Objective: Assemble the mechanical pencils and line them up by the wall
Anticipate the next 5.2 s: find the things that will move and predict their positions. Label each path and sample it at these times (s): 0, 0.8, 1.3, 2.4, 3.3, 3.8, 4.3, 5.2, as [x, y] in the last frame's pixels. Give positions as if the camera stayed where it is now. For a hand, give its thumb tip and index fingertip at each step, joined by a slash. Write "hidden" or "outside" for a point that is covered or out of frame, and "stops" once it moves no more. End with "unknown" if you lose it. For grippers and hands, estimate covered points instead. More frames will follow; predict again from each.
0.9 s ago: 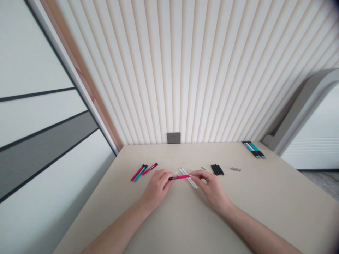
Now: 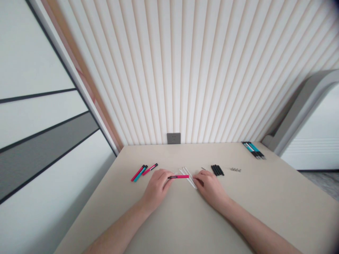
white inner lead tube: [192, 178] [194, 172] [199, 168] [192, 177] [190, 173] [191, 175] [191, 177] [190, 172]
right hand: [196, 179]/[193, 182] [201, 173]/[200, 178] [197, 171]/[196, 172] [193, 176]/[193, 178] [196, 174]/[194, 176] [196, 174]/[194, 177] [196, 175]/[196, 184] [209, 172]/[208, 174]

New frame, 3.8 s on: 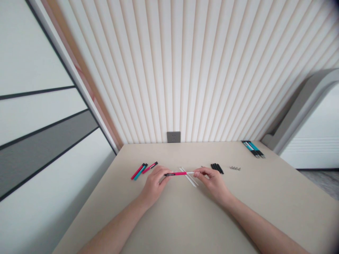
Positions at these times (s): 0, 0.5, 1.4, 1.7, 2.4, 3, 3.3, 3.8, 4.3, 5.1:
small metal spring: hidden hidden hidden hidden [203, 170] [199, 173] [198, 174] [197, 175] [196, 178] [195, 174]
right hand: [196, 173]/[194, 175] [195, 174]/[196, 182] [209, 170]/[207, 172] [208, 172]/[208, 173] [205, 171]/[203, 173] [202, 175]/[198, 176] [201, 176]/[198, 177] [202, 176]/[196, 172] [198, 179]/[193, 171] [215, 166]/[211, 166]

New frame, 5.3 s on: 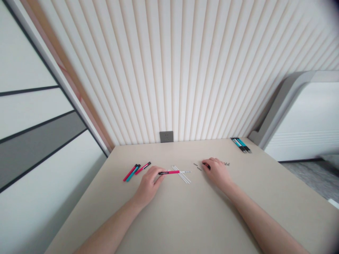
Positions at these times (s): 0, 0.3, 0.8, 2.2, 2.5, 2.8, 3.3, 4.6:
black pencil grip section: [207, 166] [207, 164] [204, 166] [194, 166] [192, 166] [187, 173] stops
right hand: [204, 165]/[202, 165] [205, 165]/[203, 164] [202, 167]/[201, 165] [196, 166]/[194, 163] [195, 167]/[193, 165] [189, 177]/[189, 174] [189, 177]/[188, 177] [191, 175]/[190, 177]

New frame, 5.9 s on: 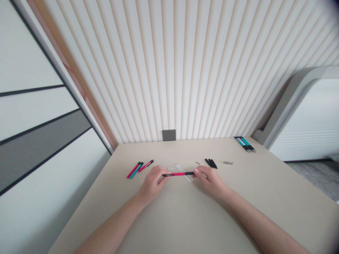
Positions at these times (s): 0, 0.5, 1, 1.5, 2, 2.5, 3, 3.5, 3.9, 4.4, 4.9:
silver cone pencil tip: hidden hidden hidden hidden [199, 165] [195, 169] [193, 170] [192, 171] [193, 172] [196, 173] [196, 171]
right hand: [194, 172]/[193, 178] [193, 176]/[191, 177] [216, 157]/[214, 156] [225, 161]/[224, 162] [201, 165]/[199, 166] [196, 171]/[194, 171] [194, 170]/[192, 172] [193, 173]/[190, 170] [194, 173]/[191, 172] [196, 170]/[197, 182] [196, 169]/[198, 178]

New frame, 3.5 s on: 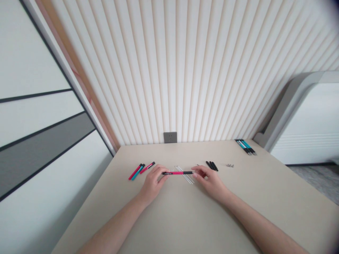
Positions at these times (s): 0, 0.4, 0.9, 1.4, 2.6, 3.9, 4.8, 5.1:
pink mechanical pencil barrel: [174, 173] [175, 175] [177, 174] [177, 174] [173, 173] [174, 181] stops
black pencil grip section: [188, 173] [189, 174] [191, 175] [191, 173] [183, 184] [175, 197] stops
silver cone pencil tip: [193, 173] [194, 174] [197, 175] [197, 173] hidden [175, 206] stops
left hand: [168, 175]/[170, 174] [169, 177]/[171, 174] [168, 176]/[169, 174] [168, 176]/[169, 174] [166, 168]/[166, 163] [177, 181]/[175, 164] stops
right hand: [194, 175]/[191, 172] [195, 175]/[192, 174] [196, 172]/[198, 184] [197, 171]/[199, 180] [187, 188]/[190, 199] [185, 191]/[186, 198] stops

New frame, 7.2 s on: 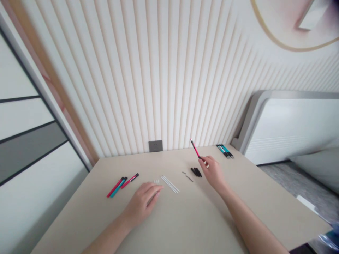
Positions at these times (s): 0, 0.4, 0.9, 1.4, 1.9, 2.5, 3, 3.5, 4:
pink mechanical pencil barrel: [196, 150] [220, 151] [218, 153] [220, 151] stops
black pencil grip section: [201, 159] [224, 157] [222, 159] [224, 155] stops
left hand: [157, 195]/[164, 190] [158, 195]/[164, 191] [158, 197]/[164, 193] [159, 197]/[165, 194] [159, 197]/[164, 196] [159, 197]/[164, 197] [159, 197]/[165, 199] [135, 181]/[141, 176] [133, 184]/[138, 179]
right hand: [200, 160]/[198, 160] [224, 157]/[224, 159] [225, 161]/[224, 163] [226, 158]/[225, 158] [226, 157]/[223, 156] [226, 158]/[224, 157] [226, 158]/[225, 158] [226, 158]/[226, 158] [192, 171]/[189, 168]

